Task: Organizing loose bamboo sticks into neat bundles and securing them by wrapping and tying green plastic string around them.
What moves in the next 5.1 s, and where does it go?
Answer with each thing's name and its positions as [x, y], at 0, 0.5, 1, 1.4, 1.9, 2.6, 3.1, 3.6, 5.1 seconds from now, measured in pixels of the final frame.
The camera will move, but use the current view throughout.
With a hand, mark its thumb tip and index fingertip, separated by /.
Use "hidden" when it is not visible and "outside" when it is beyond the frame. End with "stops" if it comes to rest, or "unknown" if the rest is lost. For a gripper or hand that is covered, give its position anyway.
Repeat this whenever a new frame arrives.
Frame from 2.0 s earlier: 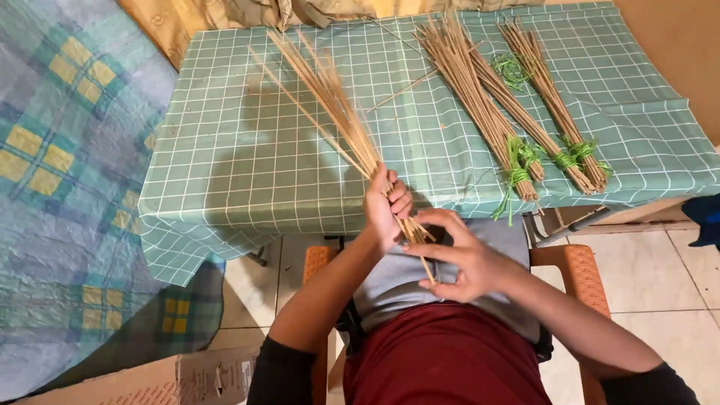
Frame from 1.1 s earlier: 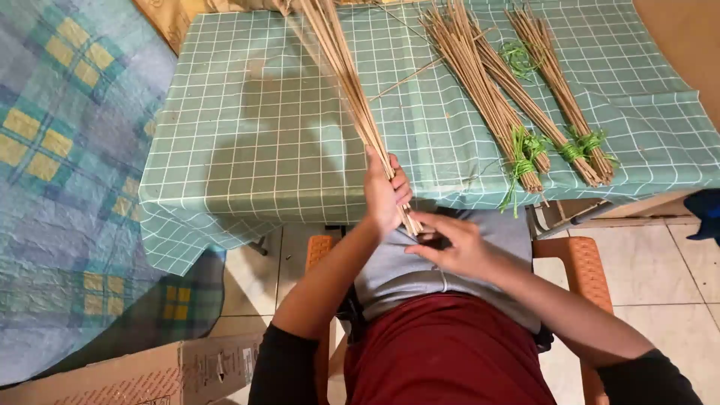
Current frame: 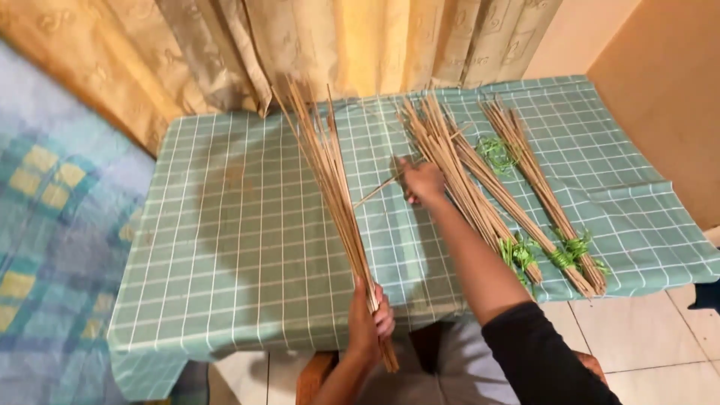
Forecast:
bunch of loose bamboo sticks: [342, 219] [303, 227] [351, 240] [379, 253] [407, 258] [374, 266] [382, 272] [360, 245] [367, 245]
single bamboo stick: [394, 179] [397, 177] [408, 221] [426, 263] [431, 294] [399, 286] [406, 289] [385, 257] [397, 277]
green plastic string: [495, 154] [495, 154] [495, 154] [495, 154] [495, 154] [495, 154] [495, 154] [495, 154] [434, 297]
left hand: [359, 279]/[378, 302] [336, 283]/[362, 300] [372, 278]/[385, 291] [412, 303]/[418, 315] [446, 334]/[436, 326] [419, 316]/[412, 354] [421, 318]/[417, 353] [407, 302]/[397, 330] [437, 333]/[419, 294]
right hand: [403, 160]/[404, 190] [409, 160]/[407, 167] [403, 199]/[400, 211] [422, 263]/[419, 280] [423, 306]/[428, 324] [422, 398]/[427, 346] outside/[430, 367] [562, 277]/[558, 270] [468, 330]/[453, 335]

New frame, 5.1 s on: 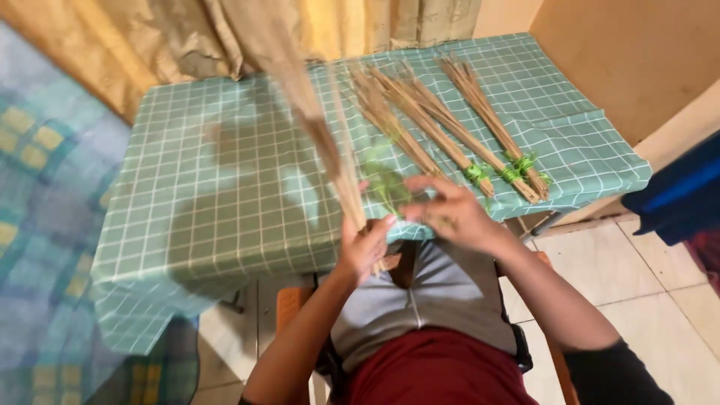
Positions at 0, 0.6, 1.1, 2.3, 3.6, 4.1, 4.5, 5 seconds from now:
bunch of loose bamboo sticks: [326, 146] [382, 156] [312, 156] [312, 158] [300, 162] [276, 167] [291, 163] [363, 169]
single bamboo stick: [348, 152] [399, 166] [329, 153] [331, 158] [324, 160] [297, 160] [314, 161] [384, 168]
green plastic string: [388, 189] [408, 232] [376, 214] [401, 192] [401, 196] [415, 244] [402, 241] [408, 225]
left hand: [392, 218]/[377, 192] [395, 218]/[393, 236] [353, 195]/[354, 214] [352, 196]/[363, 202] [351, 196]/[349, 212] [337, 195]/[327, 205] [345, 195]/[335, 199] [397, 221]/[395, 210]
right hand: [417, 209]/[403, 212] [460, 191]/[444, 200] [462, 184]/[488, 155] [502, 169]/[499, 179] [483, 180]/[479, 182] [471, 195]/[460, 168] [416, 227]/[410, 225] [418, 221]/[417, 213]

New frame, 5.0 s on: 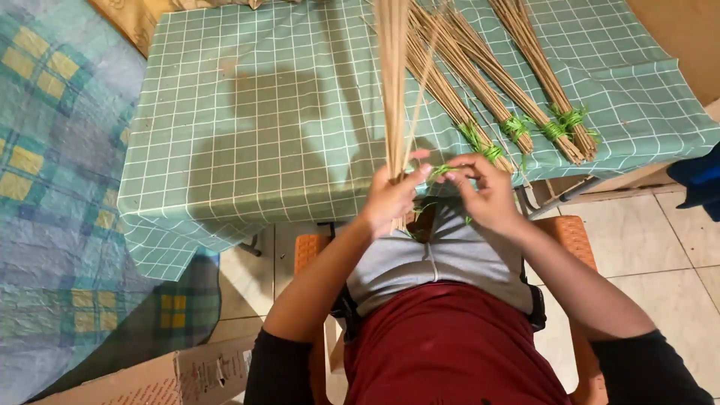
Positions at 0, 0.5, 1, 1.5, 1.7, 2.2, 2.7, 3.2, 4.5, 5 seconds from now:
bunch of loose bamboo sticks: [394, 110] [396, 108] [399, 108] [398, 108] [389, 108] [426, 110] [407, 110] [406, 108] [364, 95] [368, 97]
single bamboo stick: [417, 110] [420, 110] [423, 110] [422, 111] [408, 109] [447, 116] [433, 117] [431, 116] [391, 105] [392, 109]
green plastic string: [436, 175] [436, 167] [425, 190] [427, 194] [434, 190] [418, 211] [425, 212] [423, 212] [425, 206] [402, 221]
left hand: [426, 170]/[424, 159] [419, 161]/[415, 177] [426, 174]/[418, 179] [427, 175]/[417, 166] [424, 169]/[411, 167] [433, 175]/[428, 177] [422, 163]/[424, 180] [433, 179]/[430, 176] [412, 161]/[401, 161] [414, 170]/[401, 164]
right hand: [448, 172]/[447, 163] [472, 160]/[473, 157] [432, 189]/[431, 176] [430, 190]/[431, 181] [441, 181]/[441, 179] [436, 190]/[434, 191] [440, 190]/[436, 188] [449, 181]/[447, 182] [487, 191]/[482, 174] unknown

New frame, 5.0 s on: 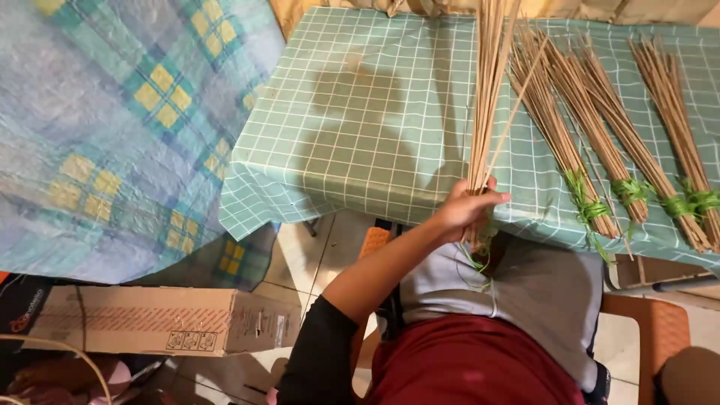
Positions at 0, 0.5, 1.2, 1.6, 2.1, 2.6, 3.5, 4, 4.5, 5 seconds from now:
bunch of loose bamboo sticks: [484, 118] [488, 129] [508, 129] [514, 135] [509, 138] [537, 147] [499, 133] [473, 121] [452, 114] [468, 116]
single bamboo stick: [504, 135] [511, 135] [534, 144] [540, 150] [533, 152] [564, 163] [516, 143] hidden hidden hidden
green plastic string: [478, 245] [494, 247] [502, 247] [499, 243] [506, 238] [496, 245] [504, 233] [527, 215] [524, 181] [547, 175]
left hand: [508, 199]/[494, 191] [505, 193]/[495, 190] [511, 212]/[505, 204] [512, 216]/[510, 207] [495, 221]/[504, 206] [500, 231]/[505, 221] [503, 215]/[488, 193] [473, 195]/[471, 182] [470, 174]/[462, 168] [478, 158]/[470, 178]

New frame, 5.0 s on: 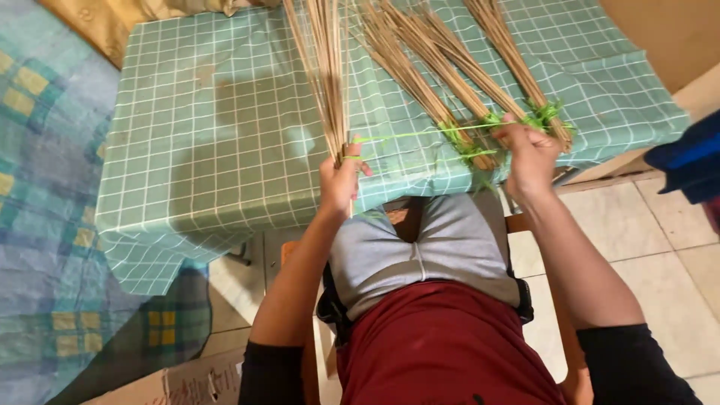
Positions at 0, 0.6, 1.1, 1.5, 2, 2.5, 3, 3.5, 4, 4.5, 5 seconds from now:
bunch of loose bamboo sticks: [333, 101] [299, 95] [273, 97] [225, 98] [235, 108] [332, 103] [345, 111] [342, 110] [330, 113] [349, 112] [272, 137]
single bamboo stick: hidden [324, 98] [298, 97] [251, 96] [262, 108] [358, 103] [368, 110] [362, 107] [349, 110] [333, 120] [318, 129]
green plastic string: [422, 135] [417, 142] [393, 137] [445, 150] [467, 151] [399, 200] [384, 175] [397, 180] [402, 132] [405, 176] [412, 175]
left hand: [358, 139]/[359, 161] [352, 148]/[344, 155] [324, 134]/[325, 155] [298, 137]/[298, 152] [299, 136]/[300, 145] [366, 152]/[362, 167] [378, 157]/[369, 173] [380, 163]/[368, 165] [359, 146]/[371, 168] [373, 154]/[390, 186] [402, 167]/[401, 180]
right hand: [502, 121]/[495, 137] [534, 119]/[540, 136] [548, 115]/[553, 114] [581, 146]/[576, 135] [693, 156]/[703, 151] [457, 162]/[454, 136] [413, 162]/[407, 165] [442, 149]/[437, 130] [450, 138]/[439, 155] [374, 233]/[409, 194] [412, 209]/[419, 191]

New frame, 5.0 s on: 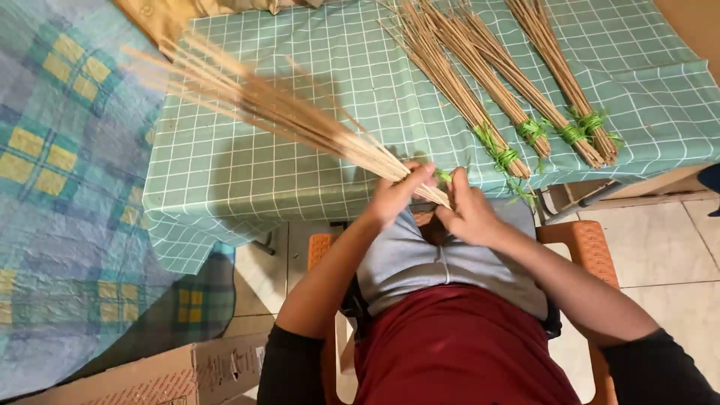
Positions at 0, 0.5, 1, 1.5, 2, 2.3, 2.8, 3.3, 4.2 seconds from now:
bunch of loose bamboo sticks: [309, 129] [308, 159] [343, 186] [344, 176] [356, 180] [349, 181] [348, 174] [278, 173] [348, 168]
single bamboo stick: [354, 124] [353, 149] hidden hidden hidden hidden hidden hidden hidden
green plastic string: [443, 175] [467, 139] [490, 147] [479, 155] [458, 156] [454, 166] [444, 167] [430, 178] [445, 190]
left hand: [435, 165]/[433, 179] [429, 163]/[433, 169] [450, 179]/[453, 185] [435, 169]/[436, 177] [440, 173]/[439, 179] [439, 170]/[442, 175] [442, 171]/[449, 180] [402, 142]/[409, 150] [426, 171]/[438, 178]
right hand: [441, 210]/[450, 192] [483, 165]/[490, 158] [522, 147]/[504, 155] [503, 155]/[505, 142] [470, 184]/[472, 167] [457, 191]/[465, 174] [456, 196]/[462, 185] [455, 197]/[448, 191] [460, 200]/[452, 195]

